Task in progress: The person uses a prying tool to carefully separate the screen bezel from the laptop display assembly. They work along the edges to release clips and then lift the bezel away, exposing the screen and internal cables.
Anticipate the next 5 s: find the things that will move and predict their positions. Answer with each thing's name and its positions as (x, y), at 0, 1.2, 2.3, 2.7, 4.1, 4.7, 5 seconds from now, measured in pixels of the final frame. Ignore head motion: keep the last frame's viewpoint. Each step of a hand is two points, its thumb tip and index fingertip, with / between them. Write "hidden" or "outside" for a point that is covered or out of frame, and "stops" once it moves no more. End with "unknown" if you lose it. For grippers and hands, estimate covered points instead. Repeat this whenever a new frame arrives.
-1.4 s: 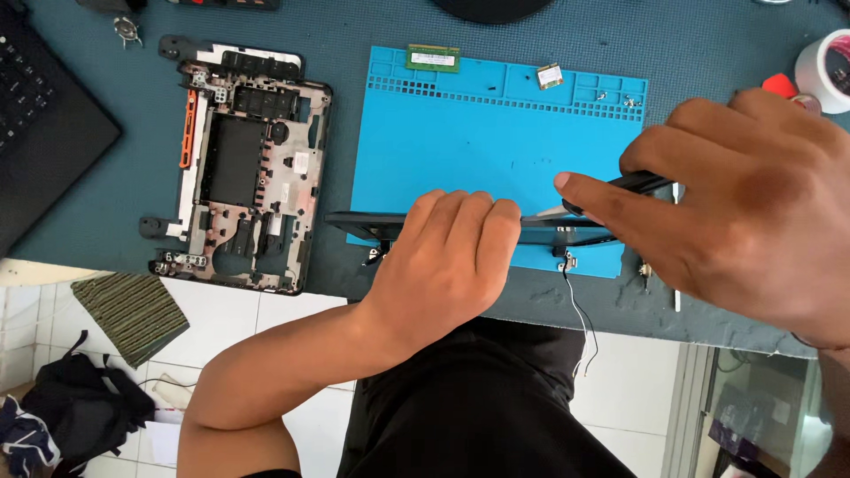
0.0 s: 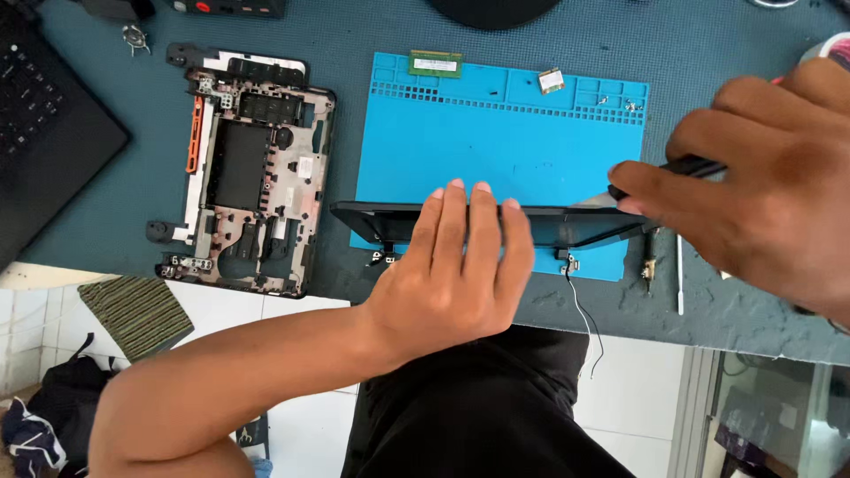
black laptop display assembly: (481, 226) (490, 227) (483, 224) (484, 224) (493, 221) (504, 213) (500, 207)
black-handled prying blade: (644, 183) (684, 201) (662, 199) (662, 197) (614, 181) (716, 163) (707, 152)
left hand: (513, 211)/(512, 210) (537, 201)/(535, 216) (539, 198)/(544, 206) (537, 198)/(543, 206) (529, 185)/(538, 196) (547, 190)/(559, 195) (548, 177)/(556, 183)
right hand: (623, 198)/(623, 174) (656, 212)/(660, 185) (629, 200)/(632, 186) (630, 198)/(631, 182) (625, 189)/(615, 181) (691, 168)/(698, 161) (669, 151)/(688, 147)

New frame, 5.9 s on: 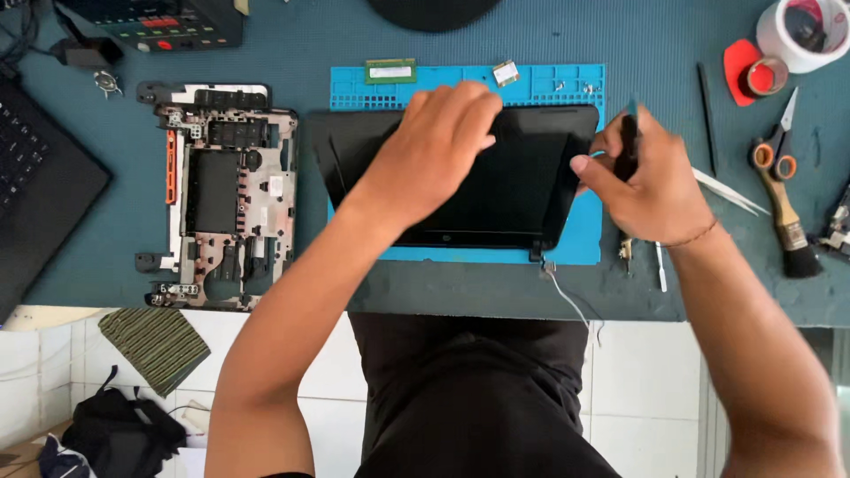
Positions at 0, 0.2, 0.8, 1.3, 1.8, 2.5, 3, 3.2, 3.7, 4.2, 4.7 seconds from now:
black laptop display assembly: (454, 179) (466, 186) (470, 216) (465, 214) (448, 220) (445, 220) (471, 211) (472, 212) (481, 209) (471, 215) (480, 221)
black-handled prying blade: (628, 143) (621, 188) (612, 233) (580, 217) (535, 241) (528, 245) (534, 248) (544, 255) (592, 246) (574, 264) (554, 270)
left hand: (483, 132)/(495, 119) (499, 142)/(518, 132) (543, 184)/(533, 188) (428, 205)/(388, 171) (368, 212)/(333, 208) (368, 176)/(342, 162) (444, 147)/(406, 91) (442, 174)/(404, 104) (551, 284)/(523, 230) (523, 266)/(502, 244) (532, 272)/(507, 253)
right hand: (580, 161)/(620, 157) (573, 199)/(607, 205) (567, 238)/(602, 235) (550, 219)/(569, 206) (538, 251)/(550, 236) (516, 259)/(538, 243) (503, 271)/(536, 270) (502, 273)/(537, 272) (589, 248)/(587, 222) (566, 268)/(565, 242) (554, 278)/(545, 247)

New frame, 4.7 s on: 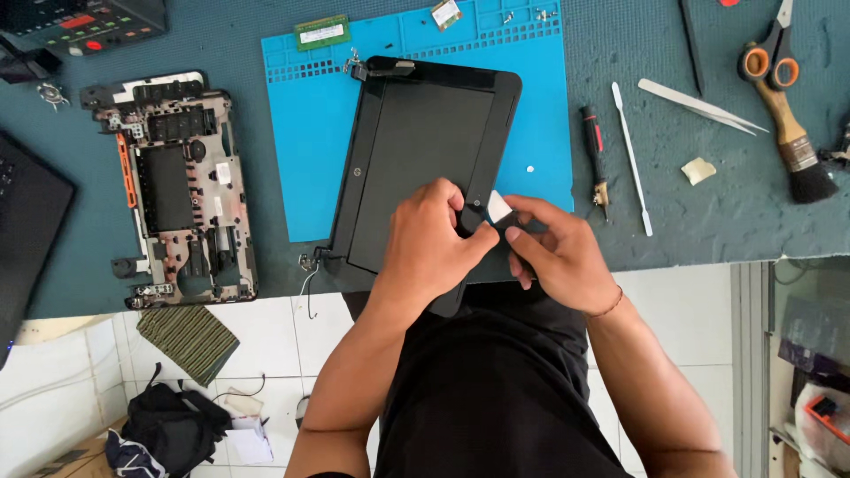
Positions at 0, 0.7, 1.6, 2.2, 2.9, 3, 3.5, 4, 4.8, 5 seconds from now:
black laptop display assembly: (420, 183) (422, 178) (411, 180) (417, 186) (415, 185) (414, 185) (408, 183) (398, 186) (394, 189) (391, 190)
black-handled prying blade: (515, 226) (513, 213) (504, 216) (511, 221) (515, 218) (514, 217) (506, 205) (500, 189) stops
left hand: (487, 231)/(459, 214) (486, 228)/(463, 212) (479, 223)/(455, 209) (478, 233)/(455, 220) (478, 235)/(456, 219) (485, 229)/(455, 211) (479, 212)/(452, 197) (466, 207)/(439, 191) (465, 216)/(440, 201) (469, 199)/(439, 181)
right hand: (516, 235)/(504, 203) (515, 215)/(509, 187) (503, 210)/(488, 190) (510, 210)/(496, 177) (510, 204)/(494, 182) (506, 201)/(490, 183) (498, 199)/(485, 188) (488, 181)/(480, 186) (485, 181)/(480, 174) (487, 181)/(476, 179)

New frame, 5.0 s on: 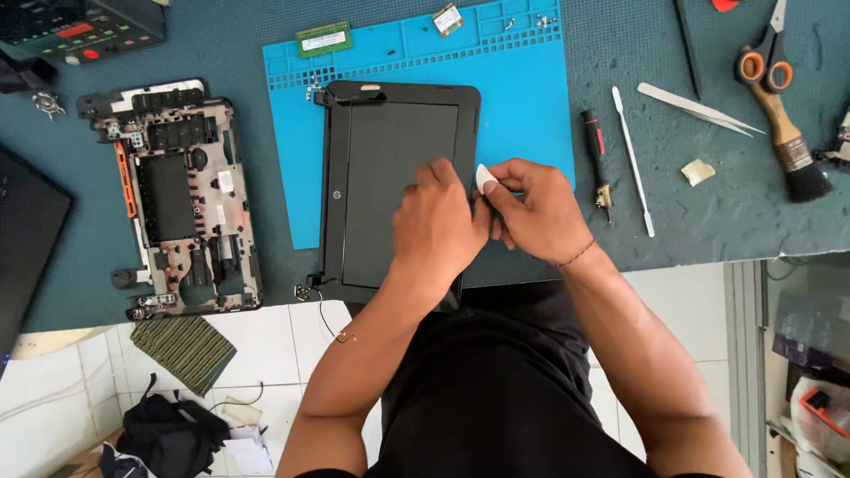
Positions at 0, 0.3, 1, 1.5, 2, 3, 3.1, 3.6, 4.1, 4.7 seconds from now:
black laptop display assembly: (398, 195) (399, 194) (406, 203) (414, 209) (416, 213) (416, 200) stops
black-handled prying blade: (501, 193) (527, 188) (535, 203) (524, 224) (518, 233) (501, 245) (501, 246) (492, 272) (488, 276) (495, 258)
left hand: (475, 203)/(446, 185) (471, 165)/(450, 154) (481, 170)/(479, 169) (489, 208)/(473, 182) (487, 214)/(475, 170) (457, 262)/(449, 189) (455, 263)/(433, 228) (454, 268)/(437, 226) (448, 273)/(441, 219) (466, 275)/(455, 207)
right hand: (495, 185)/(482, 183) (531, 178)/(519, 162) (540, 197)/(530, 179) (521, 212)/(519, 173) (515, 221)/(512, 178) (501, 231)/(506, 157) (502, 233)/(506, 158) (492, 257)/(490, 201) (492, 260)/(489, 211) (496, 240)/(498, 208)

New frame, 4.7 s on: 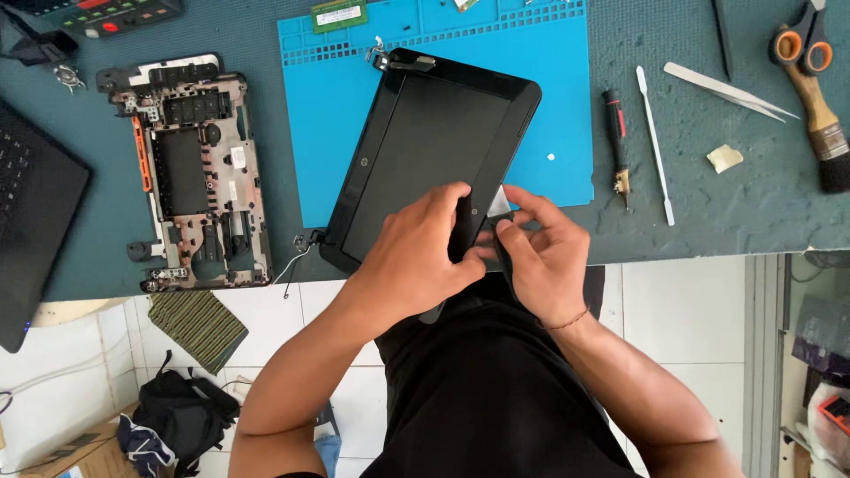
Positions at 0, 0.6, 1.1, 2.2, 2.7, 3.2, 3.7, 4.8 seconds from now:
black laptop display assembly: (429, 181) (429, 180) (428, 179) (429, 179) (428, 179) (427, 182) (423, 205) (376, 149)
black-handled prying blade: (505, 242) (530, 203) (540, 186) (552, 147) (553, 149) (557, 137) (591, 156) (542, 160)
left hand: (474, 257)/(465, 187) (477, 258)/(473, 195) (477, 256)/(473, 195) (494, 202)/(484, 188) (517, 155)/(495, 135) (514, 163)/(487, 128) (508, 243)/(510, 204) (476, 245)/(442, 230)
right hand: (506, 223)/(509, 191) (532, 183)/(530, 158) (541, 164)/(541, 142) (548, 139)/(549, 127) (551, 144)/(547, 129) (553, 130)/(553, 111) (571, 171)/(570, 147) (536, 180)/(518, 166)

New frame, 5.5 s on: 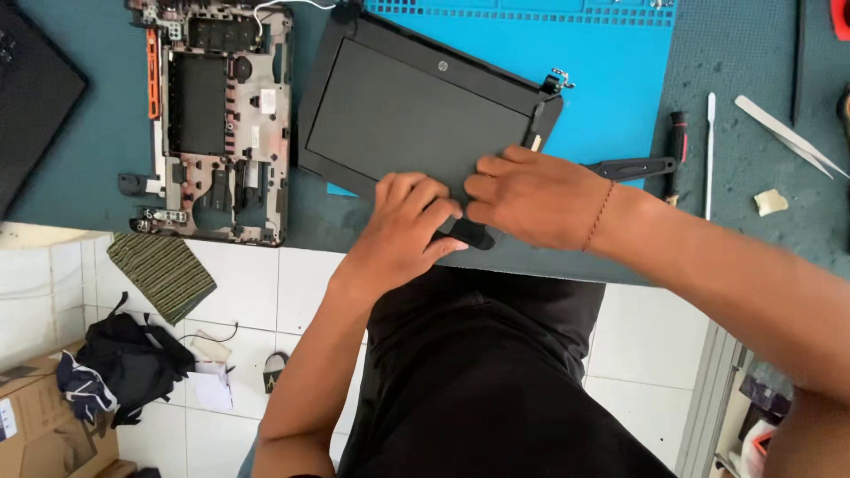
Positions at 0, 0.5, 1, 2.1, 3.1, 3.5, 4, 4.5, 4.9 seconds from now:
black laptop display assembly: (422, 126) (421, 124) (422, 125) (442, 131) (442, 133) (442, 132) (438, 135) (431, 140) (430, 140)
black-handled prying blade: (618, 170) (618, 170) (618, 170) (588, 247) (590, 247) (587, 240) (574, 222) (567, 230) (559, 226)
left hand: (469, 247)/(455, 217) (465, 248)/(451, 215) (469, 242)/(459, 217) (517, 246)/(512, 217) (518, 245)/(512, 216) (518, 244)/(511, 217) (514, 242)/(504, 218) (506, 250)/(497, 224) (508, 250)/(496, 226)
right hand: (493, 207)/(490, 210) (498, 222)/(475, 210) (515, 227)/(513, 199) (583, 242)/(565, 247) (582, 239)/(568, 246) (582, 236)/(568, 240) (573, 222)/(563, 229) (556, 241)/(551, 239) (551, 237)/(546, 241)

